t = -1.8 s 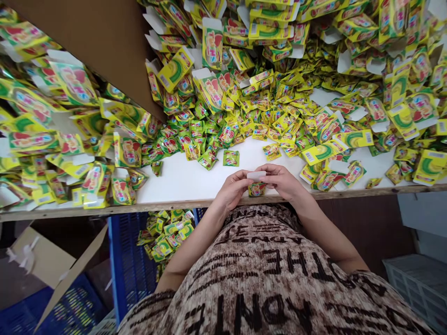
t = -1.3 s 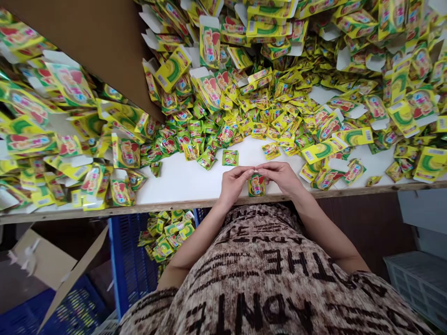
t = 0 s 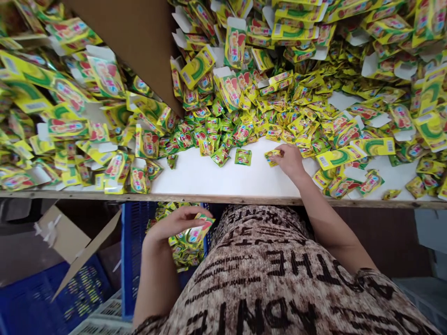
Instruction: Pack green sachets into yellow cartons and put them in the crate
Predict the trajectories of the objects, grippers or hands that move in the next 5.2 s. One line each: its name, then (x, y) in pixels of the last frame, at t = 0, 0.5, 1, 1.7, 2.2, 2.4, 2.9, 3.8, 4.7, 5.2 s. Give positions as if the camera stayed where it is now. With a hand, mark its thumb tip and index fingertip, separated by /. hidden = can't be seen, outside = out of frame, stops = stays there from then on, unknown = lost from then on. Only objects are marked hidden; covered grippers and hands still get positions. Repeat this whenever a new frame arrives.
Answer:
yellow carton: (230, 89) (230, 89) (228, 91) (265, 183) (266, 186) (266, 186) (265, 187) (266, 186) (217, 215) hidden
green sachet: (243, 157) (240, 153) (267, 174) (270, 167) (269, 170) (265, 174) hidden hidden hidden hidden
yellow-green sachet: (273, 156) (240, 155) (267, 174) (270, 167) (269, 170) hidden hidden hidden hidden hidden
bunch of green sachets: hidden hidden hidden hidden hidden hidden hidden hidden (252, 133) (237, 138)
left hand: (206, 221)/(212, 216) (168, 182)/(168, 182) (222, 86)/(218, 87) (263, 179)/(259, 173) (268, 185)/(265, 176) (268, 185)/(266, 176) (263, 178)/(266, 180) (266, 179)/(266, 175) (225, 211)/(231, 205) (203, 171)/(203, 169)
right hand: (269, 156)/(272, 149) (241, 159)/(239, 146) (262, 177)/(265, 170) (270, 169)/(272, 171) (269, 173)/(264, 167) (265, 173)/(266, 174) (274, 180)/(273, 179) (270, 178)/(268, 173) (250, 141)/(251, 133) (236, 141)/(233, 135)

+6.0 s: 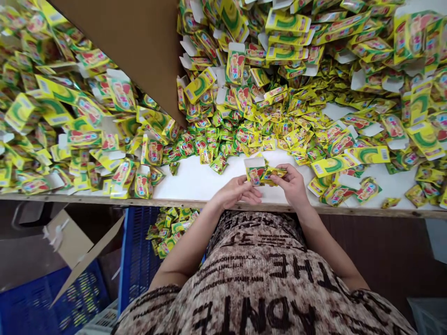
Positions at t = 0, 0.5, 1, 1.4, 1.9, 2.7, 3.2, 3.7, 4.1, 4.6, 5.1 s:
yellow carton: (256, 172) (266, 188) (262, 194) (261, 194) (261, 194) (262, 191) (262, 192) (262, 193) (209, 219) hidden hidden
bunch of green sachets: (275, 174) (273, 174) (266, 182) (261, 181) (259, 185) hidden hidden hidden hidden hidden hidden
yellow-green sachet: (259, 163) (259, 163) (259, 163) (259, 163) (259, 163) (259, 163) (259, 163) (259, 163) (256, 163) (219, 163) (237, 177)
left hand: (256, 180)/(259, 183) (266, 189)/(260, 196) (269, 192)/(268, 188) (266, 193)/(267, 188) (266, 194)/(267, 188) (260, 179)/(261, 174) (264, 180)/(263, 178) (266, 191)/(267, 184) (214, 214)/(221, 206) (195, 200)/(197, 194) (236, 176)/(230, 177)
right hand: (271, 179)/(276, 171) (274, 175)/(269, 170) (266, 181)/(262, 178) (267, 184)/(259, 181) (262, 185)/(259, 187) (266, 178)/(262, 175) (265, 181)/(264, 179) (271, 184)/(267, 183) (251, 166)/(255, 159) (216, 169)/(219, 158) (234, 182)/(239, 173)

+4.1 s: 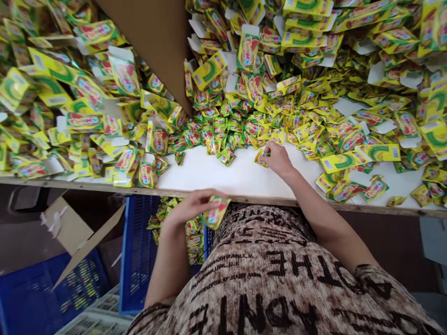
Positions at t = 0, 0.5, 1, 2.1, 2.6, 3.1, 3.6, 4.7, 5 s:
yellow carton: (339, 162) (339, 162) (339, 162) (292, 172) (275, 183) (270, 186) (273, 188) stops
yellow-green sachet: (263, 156) (226, 155) (243, 170) (315, 162) (279, 173) hidden hidden hidden hidden
left hand: (222, 206)/(228, 199) (202, 191)/(203, 185) (243, 169)/(237, 169) (293, 176)/(286, 177) (281, 186)/(274, 183) (270, 181)/(274, 179) (273, 187)/(274, 177) (272, 185)/(273, 173) (271, 186)/(276, 178)
right hand: (258, 159)/(262, 153) (222, 161)/(226, 150) (241, 175)/(246, 166) (311, 165)/(310, 159) (284, 178)/(277, 171) (282, 175)/(280, 168) (276, 183)/(276, 179) (279, 183)/(277, 176) (280, 183)/(278, 178)

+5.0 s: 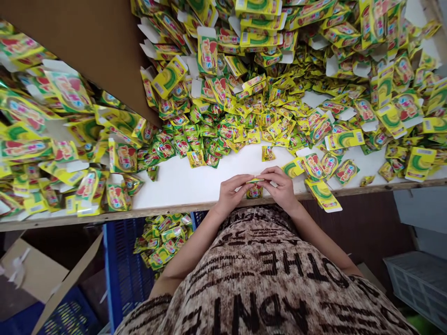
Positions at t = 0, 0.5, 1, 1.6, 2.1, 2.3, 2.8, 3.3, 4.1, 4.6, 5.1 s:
yellow carton: (254, 188) (256, 187) (256, 186) (166, 246) hidden hidden hidden hidden hidden hidden hidden
yellow carton: (293, 167) (293, 167) (293, 167) (293, 167) (293, 167) (293, 167) (293, 167) (293, 167) (275, 182) (266, 183) (262, 187)
yellow carton: (323, 194) (323, 194) (305, 184) (305, 180) (305, 176) stops
yellow-green sachet: (268, 153) (268, 153) (268, 153) (255, 147) (259, 180) (252, 173) (251, 179) (268, 182) (278, 167) (290, 162) (266, 175)
green sachet: hidden hidden hidden (212, 160) (212, 156) (228, 167) (248, 178) hidden hidden hidden hidden
left hand: (252, 187)/(255, 178) (259, 190)/(265, 180) (259, 189)/(264, 176) (183, 243)/(178, 242) (216, 154)/(211, 155) (226, 171)/(216, 174) (248, 175)/(246, 173) (260, 176)/(257, 174) (259, 194)/(264, 177) (264, 182)/(257, 181) (260, 180)/(254, 181)
right hand: (259, 183)/(257, 178) (300, 194)/(301, 181) (300, 186)/(302, 176) (254, 150)/(249, 143) (256, 181)/(252, 171) (247, 176)/(251, 167) (248, 183)/(247, 174) (265, 182)/(270, 188) (272, 167)/(275, 170) (285, 165)/(285, 166) (269, 177)/(262, 170)

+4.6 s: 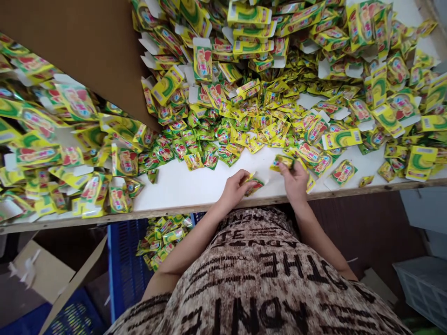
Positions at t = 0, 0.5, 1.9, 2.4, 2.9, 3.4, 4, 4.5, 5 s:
yellow carton: (253, 183) (251, 186) (243, 188) (240, 192) (243, 190) (243, 189) (247, 189) (195, 220) hidden
yellow-green sachet: (283, 163) (258, 176) hidden hidden hidden hidden hidden hidden hidden
left hand: (258, 184)/(253, 182) (254, 181)/(249, 183) (259, 192)/(258, 187) (245, 190)/(252, 179) (245, 179)/(246, 174) (248, 181)/(247, 177) (253, 189)/(256, 179) (202, 215)/(208, 203) (184, 239)/(180, 240)
right hand: (279, 165)/(279, 167) (263, 178)/(257, 172) (252, 188)/(250, 193) (252, 189)/(252, 187) (252, 178)/(247, 175) (248, 181)/(248, 177) (271, 162)/(269, 159) (258, 163)/(257, 157) (260, 158)/(256, 152)

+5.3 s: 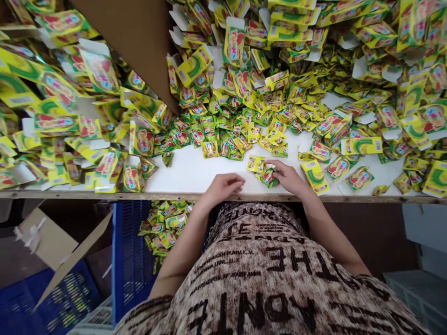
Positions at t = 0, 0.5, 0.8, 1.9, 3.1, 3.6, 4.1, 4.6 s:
yellow carton: (315, 177) (315, 177) (315, 177) (300, 178) (273, 184) (279, 185) (274, 181) (272, 185)
bunch of green sachets: (268, 175) (271, 165) (270, 167) (342, 173) hidden hidden hidden hidden
left hand: (246, 183)/(247, 183) (260, 164)/(260, 162) (266, 167)/(263, 166) (301, 176)/(299, 171) (277, 185)/(276, 182) (275, 184)/(278, 174) (274, 172)/(274, 167) (274, 183)/(274, 176)
right hand: (274, 173)/(266, 163) (275, 165)/(271, 157) (273, 164)/(273, 158) (334, 175)/(343, 168) (276, 186)/(273, 182) (278, 182)/(275, 180) (278, 173)/(276, 169) (279, 180)/(276, 177)

